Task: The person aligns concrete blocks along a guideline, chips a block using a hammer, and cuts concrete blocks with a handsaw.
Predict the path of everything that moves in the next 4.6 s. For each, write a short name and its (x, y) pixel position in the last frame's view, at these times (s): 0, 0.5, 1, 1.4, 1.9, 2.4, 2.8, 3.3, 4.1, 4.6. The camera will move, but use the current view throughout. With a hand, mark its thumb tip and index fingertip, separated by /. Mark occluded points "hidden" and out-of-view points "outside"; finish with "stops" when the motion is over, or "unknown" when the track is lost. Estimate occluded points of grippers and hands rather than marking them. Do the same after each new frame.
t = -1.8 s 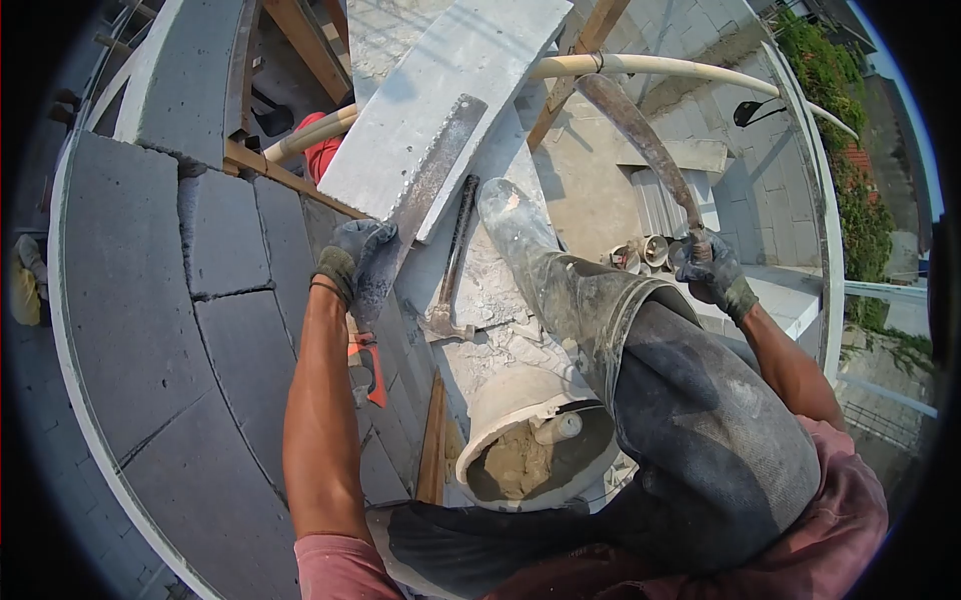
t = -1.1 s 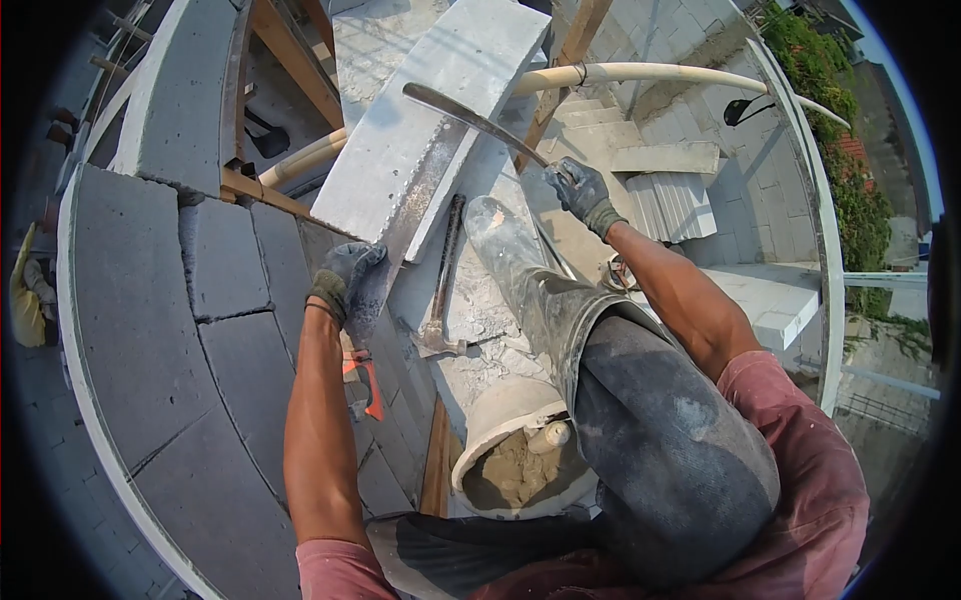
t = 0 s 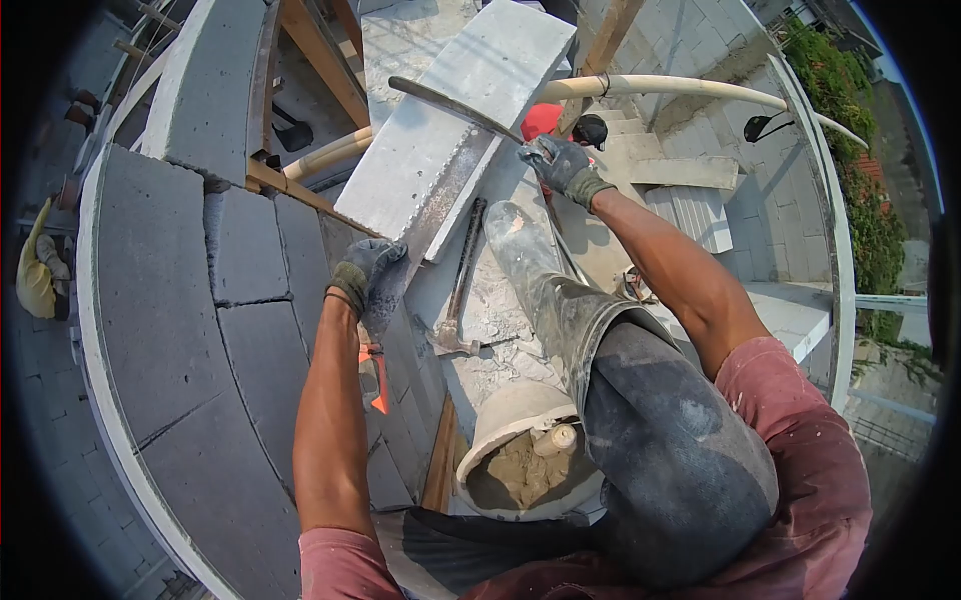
handsaw with orange handle: (414, 240) (419, 235) (420, 233) (417, 235) (409, 251) (376, 302) (341, 295) (290, 294) (231, 263) (239, 262)
rusty machete: (478, 117) (478, 113) (482, 115) (484, 117) (516, 115) (574, 147) (633, 207) (613, 227) (487, 382) (497, 385)
left hand: (400, 245)/(399, 258) (400, 244)/(401, 256) (400, 246)/(402, 254) (400, 247)/(403, 254) (393, 264)/(394, 269) (362, 331)/(366, 328) (334, 331)/(339, 328) (301, 333)/(308, 329) (277, 330)/(284, 322) (271, 305)/(279, 298)
right hand: (522, 155)/(531, 152) (524, 153)/(536, 150) (530, 155)/(541, 153) (533, 155)/(545, 154) (571, 155)/(587, 154) (635, 196)/(650, 198) (695, 254)/(705, 258) (675, 286)/(682, 282) (680, 380)/(685, 379) (694, 422)/(698, 421)

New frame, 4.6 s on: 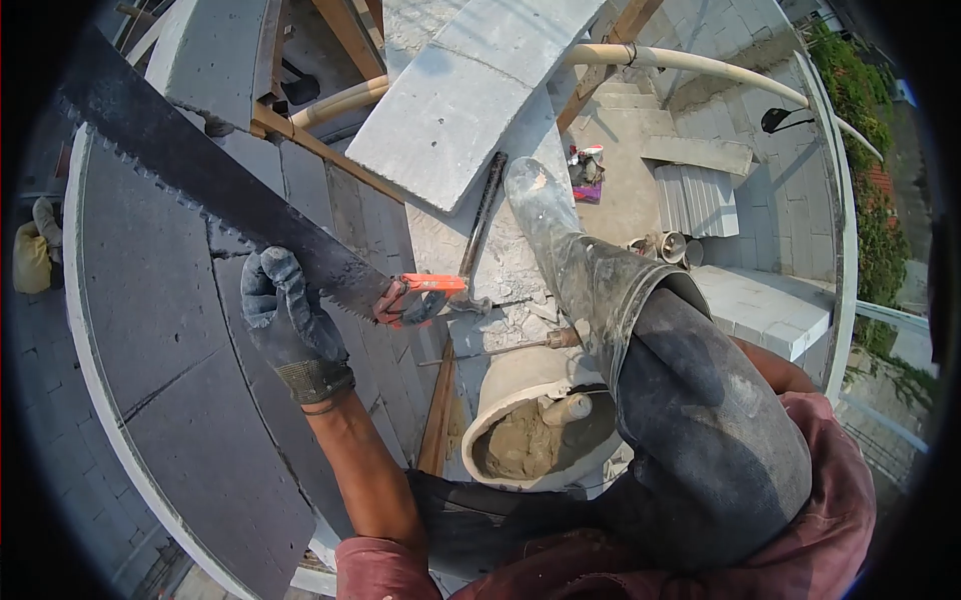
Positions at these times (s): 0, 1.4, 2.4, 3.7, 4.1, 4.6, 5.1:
handsaw with orange handle: (240, 202) (480, 33) (554, 70) (487, 79) (496, 94) (484, 81) (479, 71)
light gray concrete block: (478, 82) (478, 82) (469, 59) (470, 53) stops
left hand: (275, 251)/(284, 244) outside (390, 145)/(332, 101) (395, 176)/(353, 131) (382, 180)/(351, 130) (390, 189)/(355, 142) (418, 330)/(380, 292)
right hand: (706, 402)/(709, 401) (653, 170)/(636, 146) (621, 189)/(628, 181) (525, 146)/(536, 154) (538, 177)/(548, 173) (523, 153)/(535, 152) (518, 142)/(532, 148)

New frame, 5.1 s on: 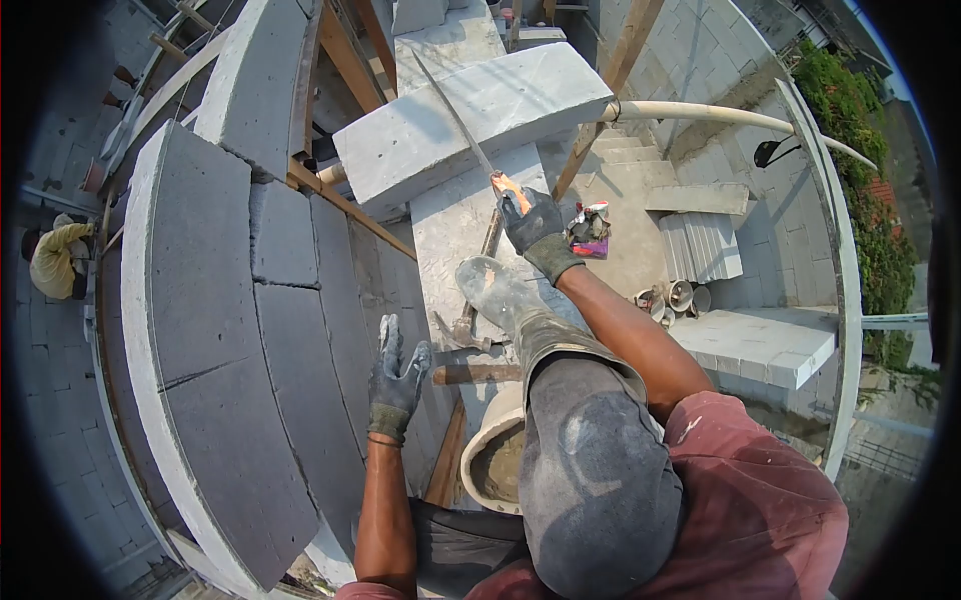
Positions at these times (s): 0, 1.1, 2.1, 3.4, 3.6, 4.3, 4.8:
handsaw with orange handle: (471, 141) (484, 175) (488, 170) (472, 146) (496, 186) (476, 143) (474, 143)
left hand: (423, 353)/(393, 321) (445, 355)/(419, 330) (422, 357)/(396, 332) (405, 355)/(382, 335) (401, 357)/(379, 339) (407, 356)/(384, 336) (398, 358)/(376, 339)
right hand: (503, 198)/(516, 203) (526, 247)/(537, 247) (526, 243)/(537, 245) (501, 195)/(514, 206) (531, 256)/(542, 258) (503, 171)/(505, 193) (493, 171)/(505, 182)

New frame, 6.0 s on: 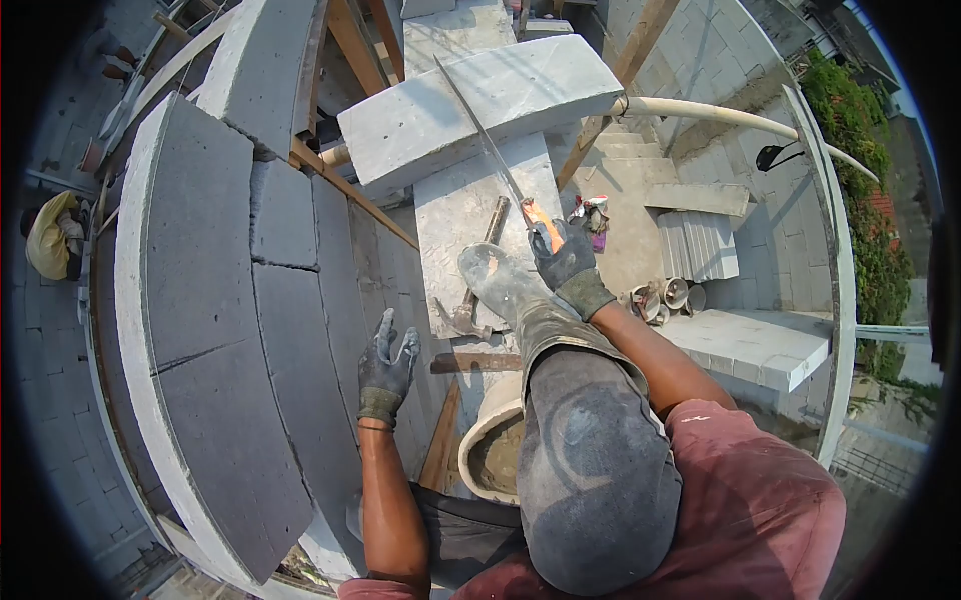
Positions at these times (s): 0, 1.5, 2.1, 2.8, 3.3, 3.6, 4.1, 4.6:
handsaw with orange handle: (500, 160) (503, 163) (481, 132) stops
left hand: (412, 342)/(389, 323) (401, 339)/(378, 318) (451, 370)/(428, 350) (510, 434)/(523, 385) (506, 463)/(481, 403) (502, 480)/(456, 420) (407, 477)/(362, 433) (355, 166)/(362, 184)
right hand: (528, 231)/(540, 234) (540, 237)/(546, 238) (489, 176)/(503, 180) (503, 186)/(517, 179) (609, 228)/(614, 208) (736, 288)/(731, 272) (681, 262)/(672, 267) (587, 99)/(613, 120)

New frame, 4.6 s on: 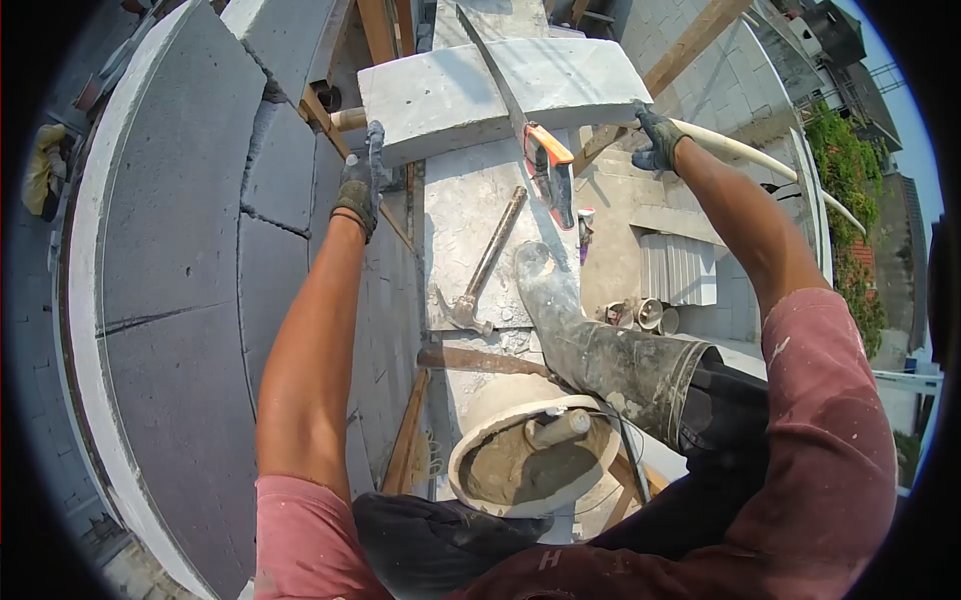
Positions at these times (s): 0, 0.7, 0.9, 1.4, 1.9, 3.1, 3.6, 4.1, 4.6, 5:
handsaw with orange handle: (518, 117) (518, 117) (518, 117) (537, 205) (537, 201) (533, 197) (550, 229) (537, 202) (540, 211) (535, 197)
light gray concrete block: (503, 96) (515, 155) (518, 167) (532, 166) (525, 158) stops
left hand: (376, 123)/(375, 147) (388, 178)/(390, 180) (387, 200)/(391, 199) (391, 248)/(364, 249) (389, 455)/(329, 407) (436, 231)/(421, 177) (431, 234)/(422, 180) unknown
right hand: (629, 103)/(644, 129) (630, 144)/(615, 147) (637, 156)/(615, 164) (577, 225)/(600, 229) (567, 271)/(566, 279) (566, 271)/(582, 256) (587, 310)/(594, 305) (576, 265)/(578, 266) (572, 285)/(581, 284) (571, 267)/(579, 266)

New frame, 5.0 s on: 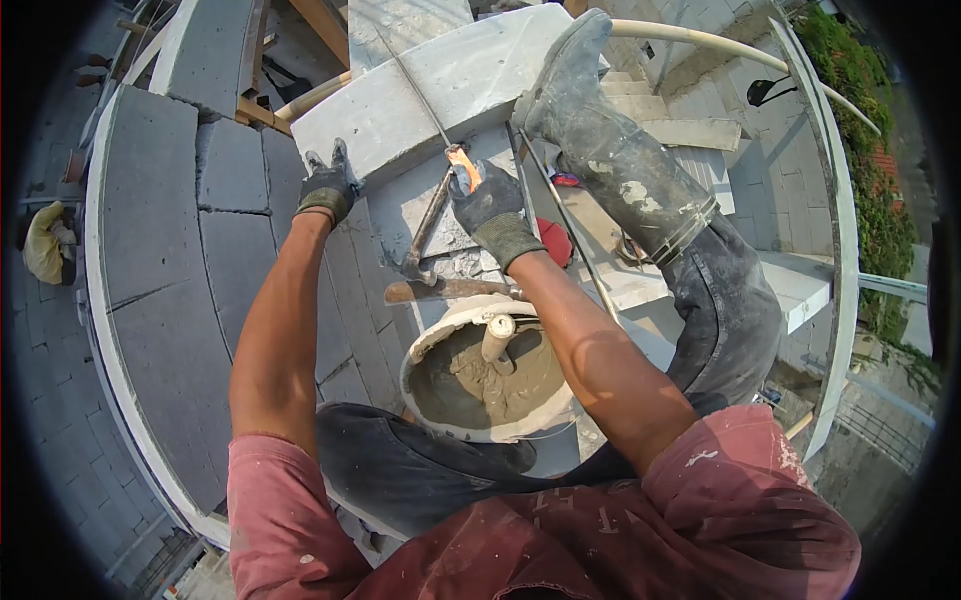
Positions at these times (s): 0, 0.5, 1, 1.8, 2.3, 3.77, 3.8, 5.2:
handsaw with orange handle: (437, 123) (457, 158) (470, 178) (472, 178) (447, 139) (449, 137) (453, 145) (455, 146)
right hand: (460, 175)/(476, 174) (480, 223)/(497, 218) (500, 245)/(507, 227) (499, 244)/(506, 238) (479, 191)/(491, 192) (484, 200)/(500, 202) (490, 206)/(505, 208) (496, 204)/(506, 208)

